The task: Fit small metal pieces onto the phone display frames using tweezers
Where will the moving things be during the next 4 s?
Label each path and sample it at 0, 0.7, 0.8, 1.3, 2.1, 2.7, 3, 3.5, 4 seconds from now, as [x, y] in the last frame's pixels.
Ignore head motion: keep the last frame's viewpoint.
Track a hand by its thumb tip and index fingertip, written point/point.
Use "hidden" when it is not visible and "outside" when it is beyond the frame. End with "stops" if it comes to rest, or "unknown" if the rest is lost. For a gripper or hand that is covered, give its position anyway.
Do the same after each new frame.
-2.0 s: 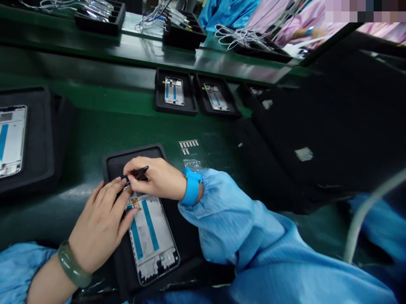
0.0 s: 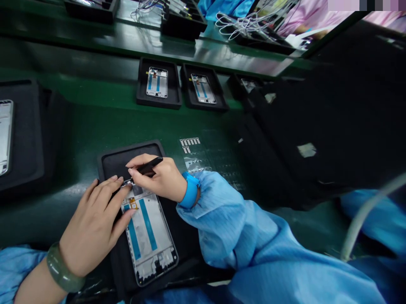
black tweezers: [146, 168] [146, 164] [146, 165] [143, 172] [144, 165] [149, 146] [146, 143] [145, 47] [99, 32]
black tray with phone frame: [145, 222] [145, 222] [145, 222] [145, 222] [145, 222] [145, 222] [145, 218] [75, 57] [51, 66]
right hand: [131, 171]/[127, 166] [129, 170]/[126, 166] [129, 171]/[126, 168] [129, 176]/[124, 172] [129, 171]/[125, 165] [151, 145]/[145, 137] [146, 147]/[145, 143] [148, 56]/[152, 62] [95, 44]/[103, 60]

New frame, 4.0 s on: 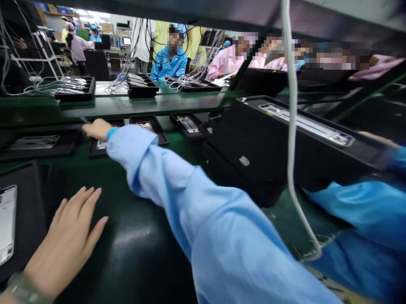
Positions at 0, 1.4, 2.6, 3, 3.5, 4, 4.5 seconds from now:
black tweezers: [86, 122] [186, 170] [186, 172] [188, 173] [187, 174] [187, 173] [191, 165]
small metal piece: [169, 183] [169, 183] hidden hidden hidden hidden [166, 174]
left hand: [103, 219]/[102, 191] [187, 240]/[182, 214] [171, 189]/[165, 183] [172, 190]/[169, 190] [170, 187]/[167, 189] [170, 186]/[167, 187] [171, 181]/[168, 180]
right hand: [84, 128]/[90, 135] [174, 172]/[177, 173] [176, 170]/[178, 173] [179, 170]/[181, 173] [179, 171]/[181, 171] [177, 171]/[180, 170] [184, 161]/[181, 161]

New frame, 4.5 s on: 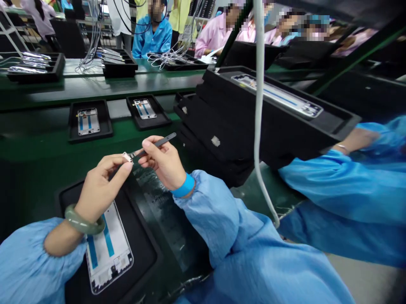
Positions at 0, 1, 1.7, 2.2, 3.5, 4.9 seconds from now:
black tweezers: [154, 145] [110, 169] [104, 179] [103, 180] [100, 179] [96, 184]
small metal piece: [128, 157] [89, 191] [88, 200] stops
left hand: [131, 164]/[131, 164] [90, 224]/[89, 204] [92, 229]/[90, 211] [90, 227]/[93, 206] [91, 223]/[94, 202] [92, 224]/[94, 203]
right hand: [144, 141]/[144, 142] [89, 175]/[99, 173] [86, 188]/[94, 187] [86, 189]/[94, 188] [88, 188]/[87, 183] [83, 192]/[84, 189]

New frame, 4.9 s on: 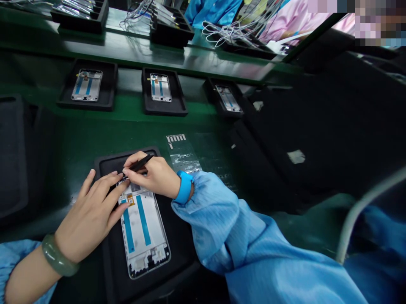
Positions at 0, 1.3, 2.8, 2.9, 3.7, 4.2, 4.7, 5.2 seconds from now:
black tweezers: [138, 165] [143, 163] [143, 161] [141, 161] [143, 158] [142, 162] [152, 139] [150, 149]
left hand: [126, 204]/[129, 183] [120, 183]/[120, 175] [126, 187]/[124, 175] [126, 191]/[123, 177] [125, 190]/[123, 177] [126, 189]/[122, 177] [117, 180]/[112, 154] [126, 174]/[122, 180]
right hand: [125, 171]/[125, 167] [128, 171]/[130, 166] [129, 167]/[130, 162] [128, 168]/[129, 162] [127, 167]/[127, 161] [128, 169]/[129, 164] [152, 141]/[147, 137] [146, 152]/[143, 147]

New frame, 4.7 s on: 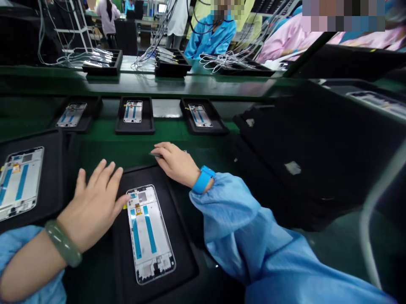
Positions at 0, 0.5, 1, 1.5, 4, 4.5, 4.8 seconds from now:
black tweezers: [156, 155] [155, 165] [151, 163] [171, 110] hidden hidden [174, 276]
black tray with phone frame: [152, 232] [152, 232] [151, 227] [130, 132] [38, 113] stops
black tray with phone frame: [73, 115] [73, 115] [73, 115] [59, 94] hidden hidden hidden
black tray with phone frame: [134, 113] [134, 113] [134, 113] [134, 113] hidden [13, 175] [13, 175]
black tray with phone frame: [201, 117] [201, 117] [201, 117] [201, 117] [178, 116] [152, 159] [151, 246]
left hand: [127, 190]/[123, 168] [134, 187]/[131, 192] [102, 121]/[95, 117] [79, 103]/[69, 102] unknown
right hand: [156, 158]/[152, 154] [152, 167]/[149, 162] [151, 167]/[151, 164] [167, 113]/[172, 116] [186, 131]/[180, 129] [165, 189]/[157, 185] [171, 284]/[164, 269]

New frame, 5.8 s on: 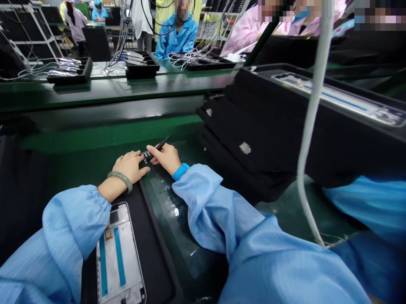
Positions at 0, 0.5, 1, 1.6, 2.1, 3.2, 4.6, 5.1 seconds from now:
black tweezers: [158, 147] [160, 147] [159, 146] [162, 145] [133, 180] [120, 192] [117, 187] [114, 192]
small metal piece: hidden hidden hidden [137, 157] [108, 197] [96, 213] stops
left hand: [148, 168]/[145, 157] [147, 167]/[148, 164] [144, 164]/[146, 167] [140, 167]/[136, 164] [112, 202]/[113, 205] [97, 244]/[101, 223] [100, 239]/[106, 214] [100, 238]/[105, 214]
right hand: [148, 146]/[152, 151] [151, 144]/[154, 151] [149, 145]/[152, 151] [152, 141]/[150, 144] [111, 190]/[113, 182] [100, 201]/[108, 200] [102, 194]/[104, 190] [100, 198]/[100, 195]

